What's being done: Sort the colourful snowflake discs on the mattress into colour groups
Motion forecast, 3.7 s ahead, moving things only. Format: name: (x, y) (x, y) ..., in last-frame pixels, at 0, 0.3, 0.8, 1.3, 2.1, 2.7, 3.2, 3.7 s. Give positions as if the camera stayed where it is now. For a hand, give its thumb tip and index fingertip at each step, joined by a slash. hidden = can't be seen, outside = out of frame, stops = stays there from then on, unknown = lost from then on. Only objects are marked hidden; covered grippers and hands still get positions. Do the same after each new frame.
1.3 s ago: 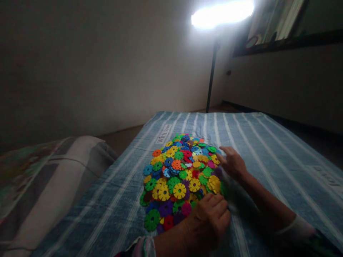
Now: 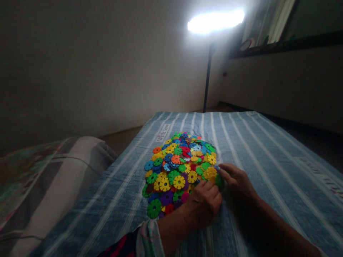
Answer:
left hand: (220, 201)/(217, 203) (221, 200)/(218, 203) (227, 207)/(222, 212) (231, 222)/(225, 226) (231, 220)/(226, 225) (230, 218)/(225, 223) stops
right hand: (219, 171)/(215, 169) (218, 178)/(215, 177) (221, 176)/(220, 179) (219, 178)/(215, 169) (219, 171)/(222, 174) (218, 167)/(218, 176) (222, 183)/(221, 174) (217, 186)/(215, 177)

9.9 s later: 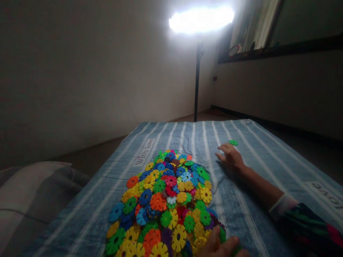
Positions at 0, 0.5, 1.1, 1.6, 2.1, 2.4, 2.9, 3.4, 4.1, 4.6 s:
pile of colourful snowflake discs: (165, 203) (165, 203) (157, 197) (157, 193) (156, 194) (162, 200) (162, 202) (163, 199) (161, 204) (169, 195)
right hand: (217, 154)/(217, 150) (206, 170)/(205, 165) (199, 181)/(193, 174) (192, 170)/(187, 164) (189, 162)/(184, 159) (189, 165)/(185, 160) (190, 207)/(185, 165) (176, 185)/(178, 155) (165, 195)/(165, 170) unknown

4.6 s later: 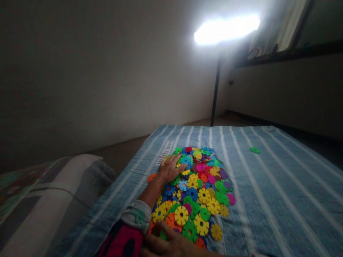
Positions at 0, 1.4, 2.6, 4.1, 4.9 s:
pile of colourful snowflake discs: (189, 194) (195, 178) (192, 185) stops
left hand: (184, 165)/(181, 155) (195, 156)/(190, 148) (184, 153)/(181, 152) (185, 155)/(183, 154) (185, 155)/(183, 154)

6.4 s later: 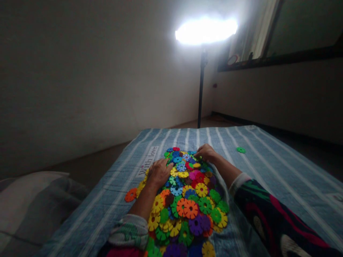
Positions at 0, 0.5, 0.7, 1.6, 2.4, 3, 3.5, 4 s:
green snowflake disc: hidden hidden hidden hidden hidden (224, 166) (223, 162) (235, 148)
yellow-green snowflake disc: (199, 158) (210, 156) (219, 159) hidden (222, 158) (208, 154) (203, 157) (203, 157)
dark blue snowflake disc: hidden (214, 159) (223, 164) stops
right hand: (193, 158)/(197, 156) (206, 152)/(213, 153) (218, 155)/(220, 157) (218, 160)/(219, 160) (222, 161)/(222, 158) (204, 157)/(207, 155) (222, 168)/(219, 158) (234, 153)/(232, 148)

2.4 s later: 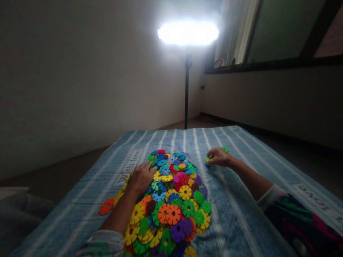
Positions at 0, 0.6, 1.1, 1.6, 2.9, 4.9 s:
green snowflake disc: hidden (209, 167) (208, 164) (219, 149) (224, 150) (224, 150)
yellow-green snowflake disc: (208, 160) (194, 157) (190, 160) (190, 160) (190, 160) hidden
right hand: (207, 163)/(208, 160) (190, 160)/(193, 157) (207, 169)/(204, 160) (219, 154)/(217, 149) (202, 168)/(202, 167) (183, 156)/(183, 159)

